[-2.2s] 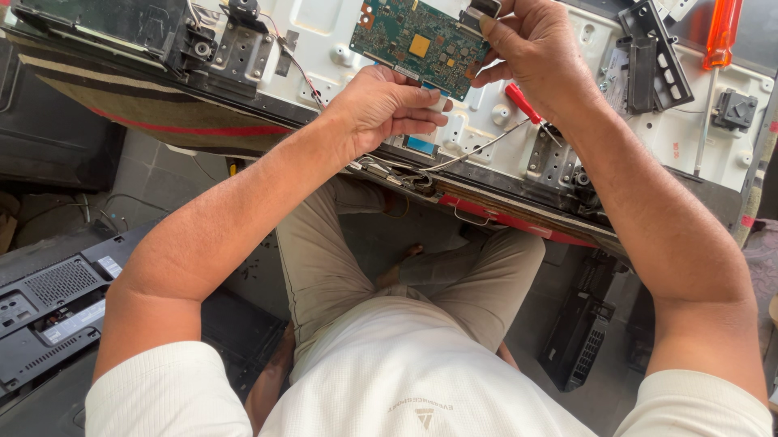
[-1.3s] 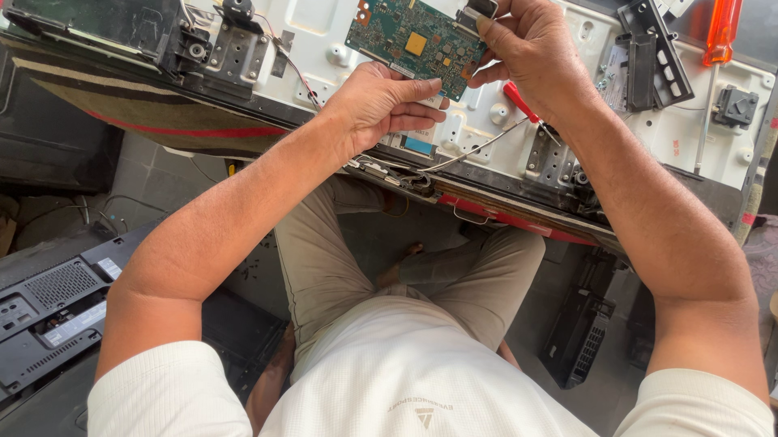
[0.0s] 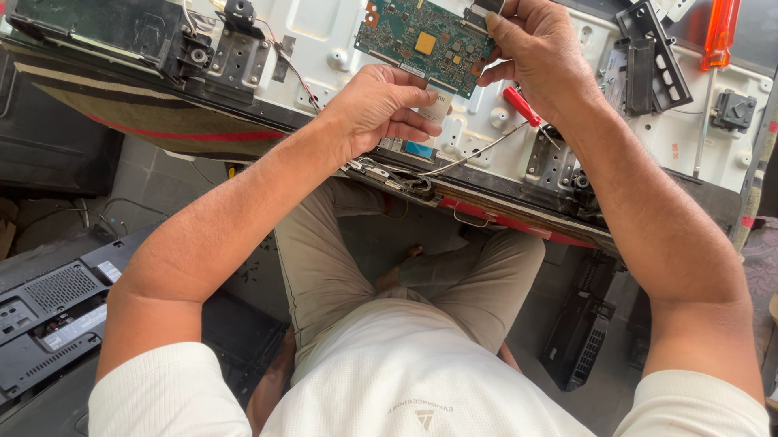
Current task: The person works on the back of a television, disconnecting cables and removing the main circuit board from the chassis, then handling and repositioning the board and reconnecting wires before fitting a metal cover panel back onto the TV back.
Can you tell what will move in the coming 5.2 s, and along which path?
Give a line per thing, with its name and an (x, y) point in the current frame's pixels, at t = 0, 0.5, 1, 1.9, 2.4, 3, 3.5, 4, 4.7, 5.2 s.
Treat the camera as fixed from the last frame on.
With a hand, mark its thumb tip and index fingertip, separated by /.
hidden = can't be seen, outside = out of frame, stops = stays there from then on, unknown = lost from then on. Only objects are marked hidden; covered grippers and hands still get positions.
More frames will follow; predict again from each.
green circuit board: (425, 41) (423, 39) (424, 37) (415, 43) (399, 48) (370, 53) stops
white ribbon cable with blue ends: (432, 117) (432, 115) (431, 116) (434, 120) (434, 120) (434, 120) (423, 133) stops
white ribbon cable with blue ends: hidden hidden hidden (377, 104) (377, 104) (377, 104) (378, 122) (381, 116) (381, 125) (384, 122)
left hand: (433, 94)/(439, 94) (434, 85)/(438, 90) (437, 79)/(443, 92) (381, 22)/(382, 20) (379, 71)/(369, 54) (384, 61)/(376, 59) (358, 119)/(373, 112) (360, 108)/(375, 101) (364, 127)/(375, 120) (363, 115)/(373, 104)
right hand: (490, 19)/(483, 23) (489, 17)/(483, 22) (490, 17)/(484, 24) (495, 16)/(491, 28) (499, 21)/(497, 29) (495, 24)/(513, 6) (406, 129)/(406, 116) (419, 93)/(426, 86) (421, 133)/(419, 126) (418, 104)/(427, 99)

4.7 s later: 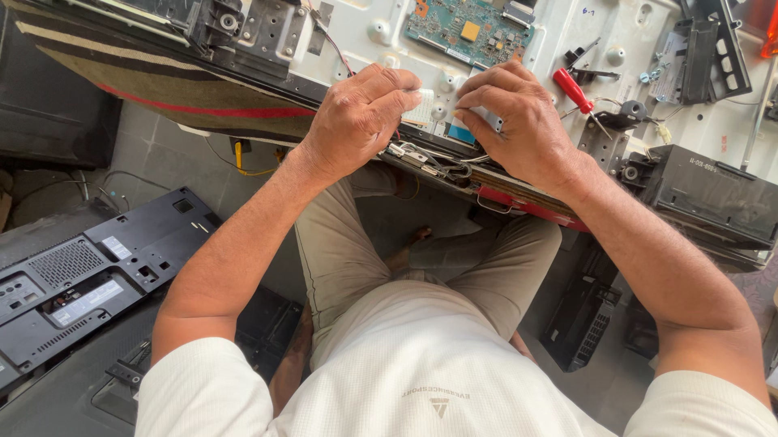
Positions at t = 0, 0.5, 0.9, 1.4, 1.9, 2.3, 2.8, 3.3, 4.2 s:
green circuit board: (469, 29) (469, 29) (469, 29) (469, 29) (473, 14) (472, 9) (486, 16) (480, 34) (489, 31)
white ribbon cable with blue ends: (417, 104) (422, 101) (416, 79) (417, 79) (415, 82) (415, 80) (416, 81) (415, 74) (413, 75)
left hand: (401, 106)/(416, 99) (401, 93)/(415, 82) (413, 66)/(402, 36) (412, 70)/(409, 37) (409, 71)/(409, 42) (418, 67)/(409, 70) (417, 66)/(416, 71) (417, 52)/(415, 63) (415, 50)/(415, 65)
right hand: (461, 115)/(460, 107) (456, 83)/(466, 77) (444, 52)/(450, 44) (443, 52)/(452, 45) (443, 58)/outside (443, 64)/outside (462, 72)/outside (462, 68)/outside (464, 63)/outside

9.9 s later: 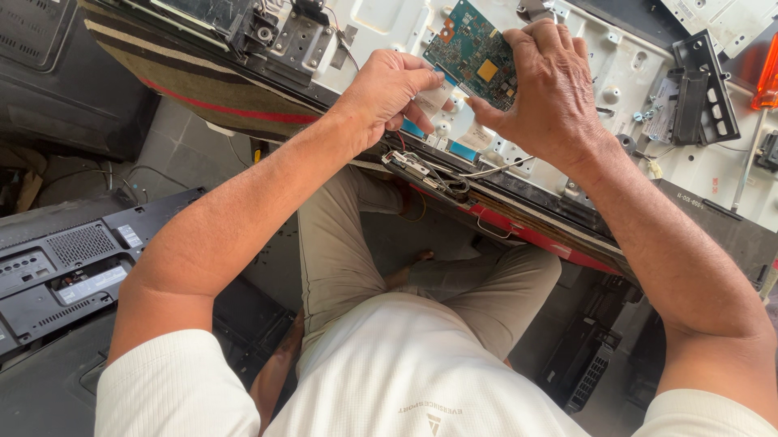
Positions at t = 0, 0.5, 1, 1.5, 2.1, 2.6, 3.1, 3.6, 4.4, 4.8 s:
left hand: (440, 76)/(447, 86) (438, 77)/(441, 90) (438, 75)/(441, 88) (439, 85)/(444, 92) (442, 83)/(446, 89) (443, 80)/(443, 88) (441, 82)/(445, 89) (449, 75)/(446, 86) (427, 75)/(435, 76) (426, 54)/(433, 60)
right hand: (476, 104)/(513, 38) (474, 108)/(506, 36) (474, 105)/(510, 39) (472, 107)/(509, 38) (475, 104)/(512, 35) (474, 102)/(510, 35) (474, 104)/(509, 32) (473, 104)/(507, 29) (478, 95)/(511, 17) (482, 92)/(514, 15)

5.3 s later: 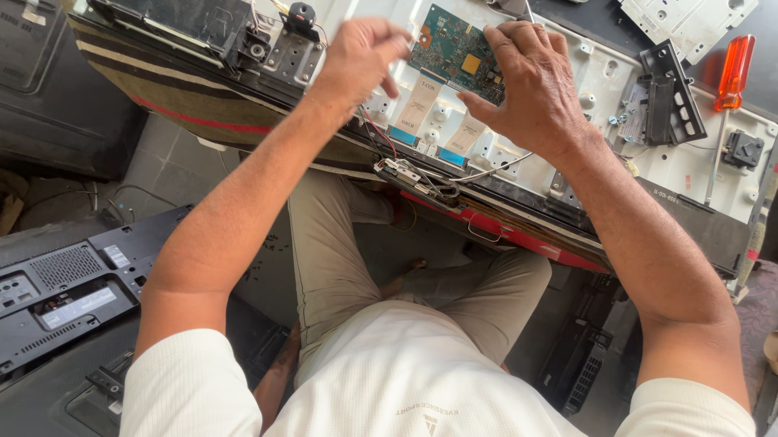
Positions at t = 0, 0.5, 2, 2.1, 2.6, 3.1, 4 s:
green circuit board: (464, 57) (458, 68) (459, 76) stops
left hand: (405, 39)/(413, 41) (395, 49)/(394, 41) (416, 79)/(416, 54) (417, 81)/(419, 57) (416, 84)/(424, 66) (415, 87)/(429, 77) (460, 276)/(499, 259)
right hand: (467, 100)/(492, 29) (462, 106)/(482, 50) (509, 92)/(518, 61) (523, 93)/(527, 69) (528, 108)/(504, 96) (527, 107)/(500, 99) (524, 109)/(498, 101)

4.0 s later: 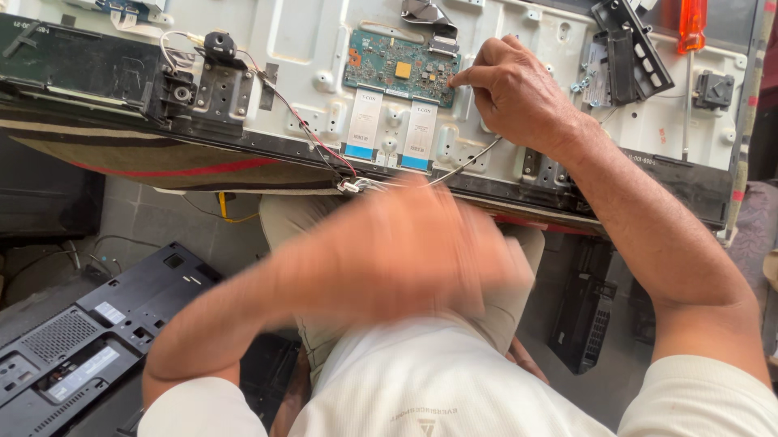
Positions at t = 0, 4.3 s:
left hand: (441, 301)/(477, 278) (351, 188)/(360, 170)
right hand: (483, 89)/(455, 86) outside

